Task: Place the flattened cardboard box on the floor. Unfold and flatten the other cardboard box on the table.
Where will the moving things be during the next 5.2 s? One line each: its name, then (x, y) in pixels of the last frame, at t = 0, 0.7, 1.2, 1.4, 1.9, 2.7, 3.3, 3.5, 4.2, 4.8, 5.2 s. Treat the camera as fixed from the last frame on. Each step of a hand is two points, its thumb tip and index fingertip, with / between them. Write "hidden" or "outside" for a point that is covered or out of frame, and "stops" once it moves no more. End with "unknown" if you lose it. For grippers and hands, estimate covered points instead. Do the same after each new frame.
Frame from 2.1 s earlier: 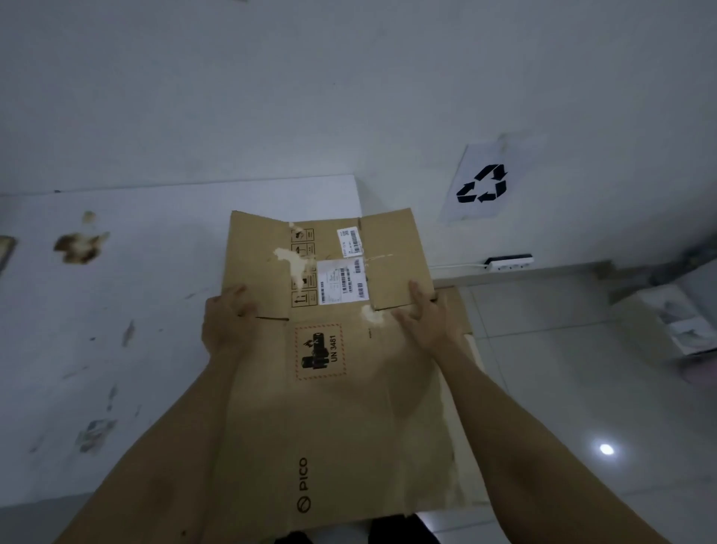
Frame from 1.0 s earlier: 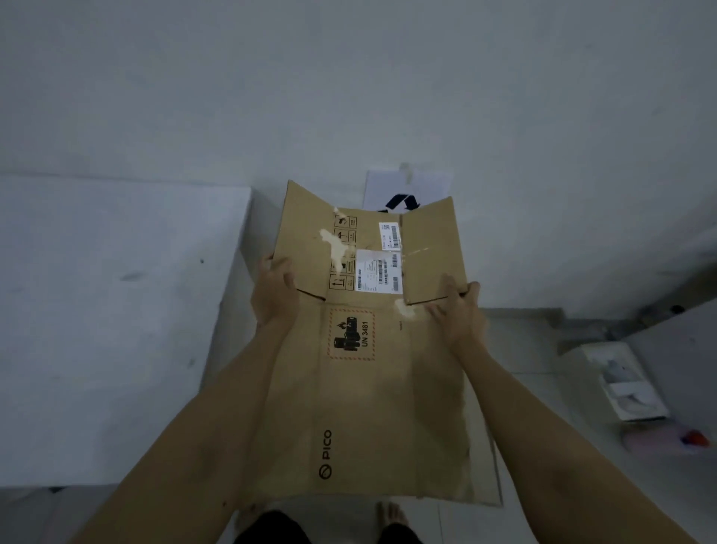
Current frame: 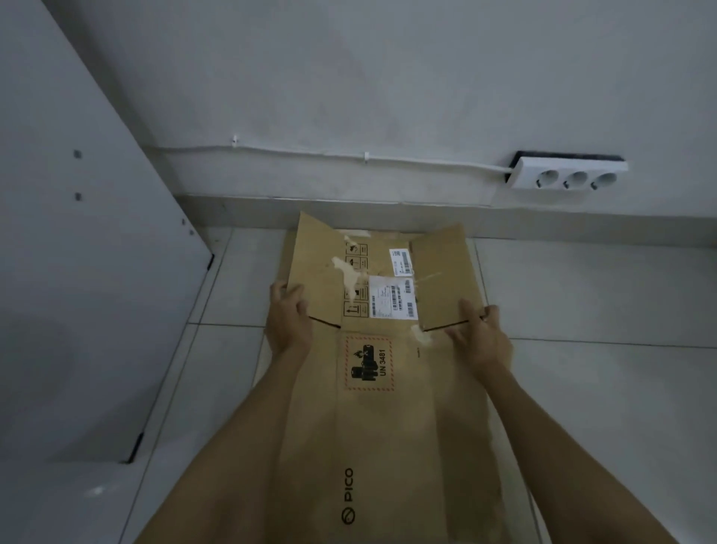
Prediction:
flattened brown PICO cardboard box: (383, 379) (368, 366) (359, 355) (333, 311) (333, 311) (333, 311) hidden hidden hidden hidden hidden
left hand: (299, 303)/(300, 286) (337, 338)/(300, 304) (329, 329)/(298, 293) (325, 312)/(303, 264) unknown
right hand: (450, 330)/(465, 306) (416, 338)/(442, 315) (413, 338)/(433, 314) (439, 328)/(457, 294) unknown

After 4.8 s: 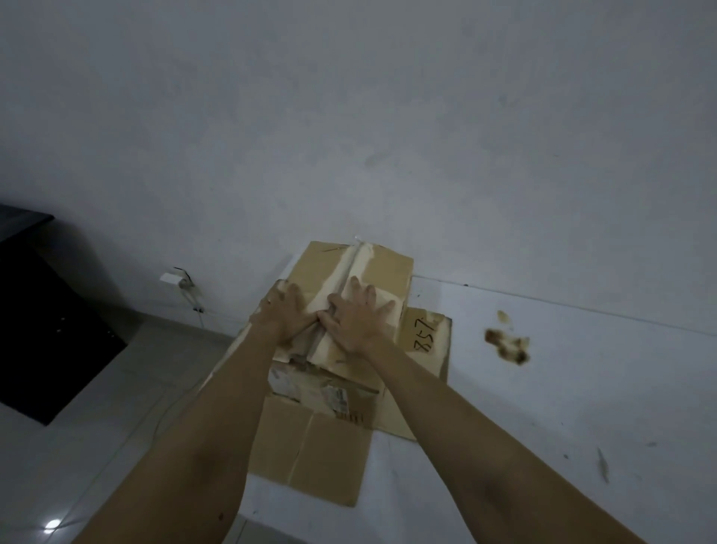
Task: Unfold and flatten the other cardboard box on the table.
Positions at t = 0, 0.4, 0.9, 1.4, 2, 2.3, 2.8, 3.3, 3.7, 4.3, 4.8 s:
torn cardboard box marked 857: (334, 348) (369, 360) (477, 397) (557, 418) (574, 411) (559, 399) (532, 392) (537, 391) (550, 381) (537, 392) (523, 403)
left hand: (322, 309)/(292, 288) (367, 326)/(324, 290) (490, 371)/(431, 314) (570, 389)/(506, 333) (537, 313)/(531, 276) (507, 312)/(507, 270) (512, 342)/(478, 293) (541, 287)/(523, 279) (531, 251)/(540, 218) (504, 294)/(507, 250) (481, 292)/(477, 274)
right hand: (320, 311)/(331, 297) (373, 327)/(372, 311) (499, 361)/(490, 339) (611, 364)/(587, 350) (687, 337)/(664, 306) (652, 367)/(644, 330) (617, 347)/(614, 320) (607, 367)/(592, 348) (659, 366)/(624, 370) (657, 484)/(693, 431) (583, 466)/(629, 375)

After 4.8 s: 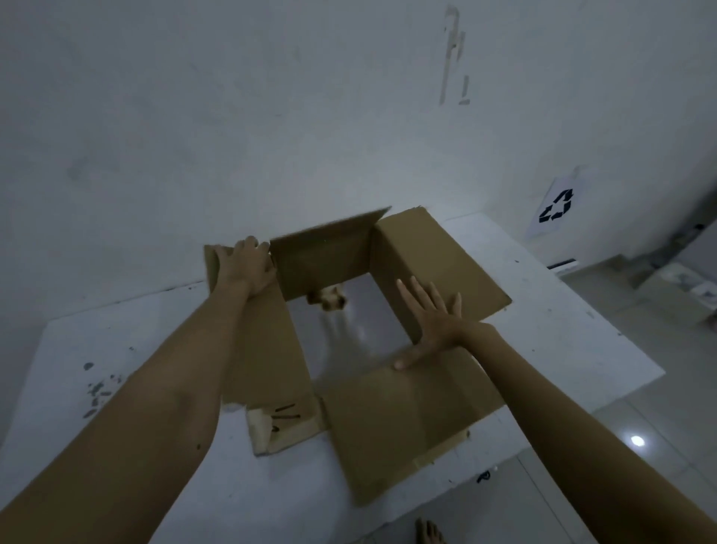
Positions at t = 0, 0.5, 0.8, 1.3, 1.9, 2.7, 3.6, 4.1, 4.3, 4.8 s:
torn cardboard box marked 857: (350, 342) (351, 329) (352, 326) (357, 343) (373, 351) (422, 292) (402, 266) (383, 344) (379, 351) (380, 356)
left hand: (274, 267)/(266, 251) (277, 225)/(253, 262) (269, 229)/(229, 257) (260, 232)/(232, 249) (284, 262)/(299, 259) (296, 139)/(363, 159) (284, 199)/(318, 200) (251, 338)/(257, 332) (237, 378)/(225, 377) (305, 415)/(278, 395)
right hand: (395, 367)/(399, 280) (409, 278)/(460, 245) (431, 255)/(449, 220) (372, 279)/(368, 247) (382, 247)/(372, 206) (379, 168)/(359, 98) (354, 281)/(329, 237) (345, 391)/(299, 354) (343, 418)/(296, 380) (326, 416)/(318, 387)

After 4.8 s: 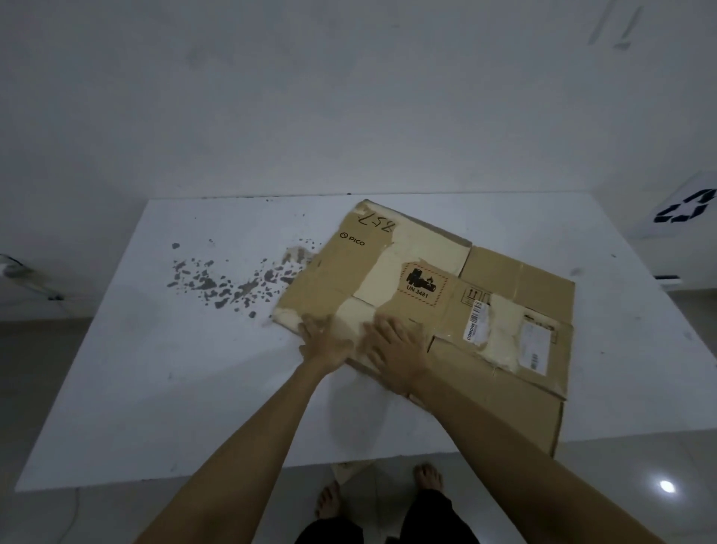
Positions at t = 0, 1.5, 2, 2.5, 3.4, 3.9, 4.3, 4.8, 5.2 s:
torn cardboard box marked 857: (435, 308) (451, 310) (466, 296) (481, 322) (545, 320) (543, 320) (550, 310) (546, 318) (574, 314)
left hand: (348, 341)/(328, 317) (417, 286)/(375, 256) (462, 280)/(440, 245) (453, 261)/(426, 226) (445, 266)/(467, 285) (436, 245)/(448, 259) (455, 204)/(480, 231) (462, 232)/(471, 254) (526, 224)/(531, 251)
right hand: (369, 346)/(366, 320) (460, 330)/(437, 301) (483, 308)/(485, 292) (528, 318)/(509, 297) (483, 269)/(467, 272) (497, 261)/(479, 269) (479, 265)/(490, 266) (530, 240)/(522, 239) (592, 215)/(588, 217)

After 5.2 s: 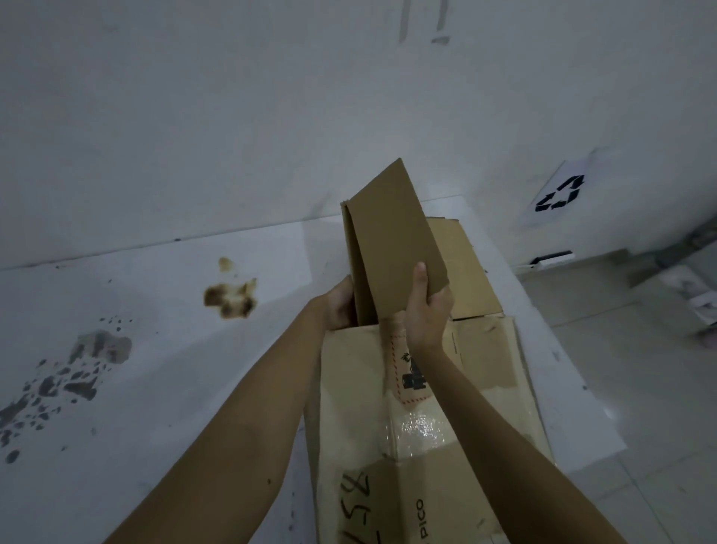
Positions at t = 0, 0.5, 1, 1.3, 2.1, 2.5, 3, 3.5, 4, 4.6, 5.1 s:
torn cardboard box marked 857: (426, 376) (450, 379) (403, 376) (390, 387) (388, 386) (415, 392) (463, 381) (511, 359) (594, 344) (677, 314) (588, 347)
left hand: (372, 264)/(387, 291) (373, 251)/(358, 269) (283, 287)/(287, 285) (263, 304)/(281, 315) (328, 363)/(279, 340) (356, 361)/(308, 344) (417, 353)/(355, 323) (436, 317)/(412, 299) (520, 284)/(500, 263) (614, 270)/(594, 255) (538, 320)/(523, 310)
right hand: (421, 263)/(427, 258) (481, 249)/(474, 247) (342, 277)/(352, 248) (288, 369)/(294, 330) (419, 332)/(429, 301) (451, 338)/(462, 305) (494, 325)/(509, 295) (540, 306)/(548, 278) (635, 288)/(646, 261) (702, 265)/(706, 242) (602, 311)/(603, 294)

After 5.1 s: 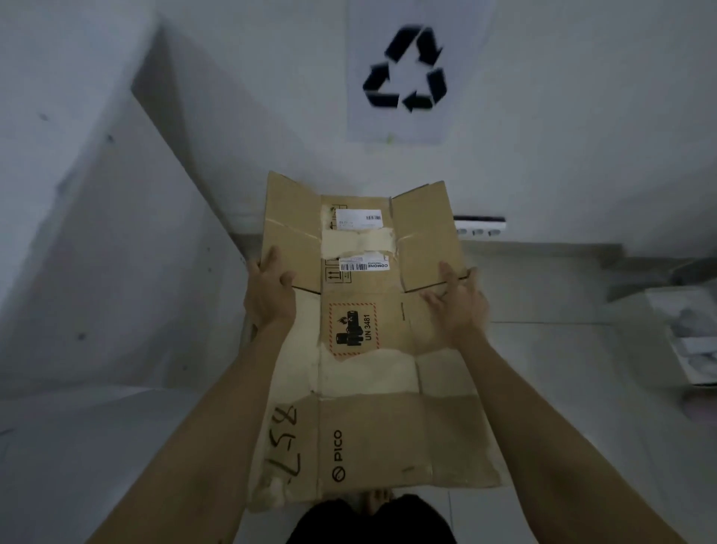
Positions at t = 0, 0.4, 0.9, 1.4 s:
left hand: (285, 271)/(269, 248) (311, 306)/(302, 291) (337, 333)/(322, 312) (357, 335)/(344, 308)
right hand: (426, 292)/(446, 266) (398, 320)/(412, 303) (388, 339)/(401, 323) (369, 332)/(384, 312)

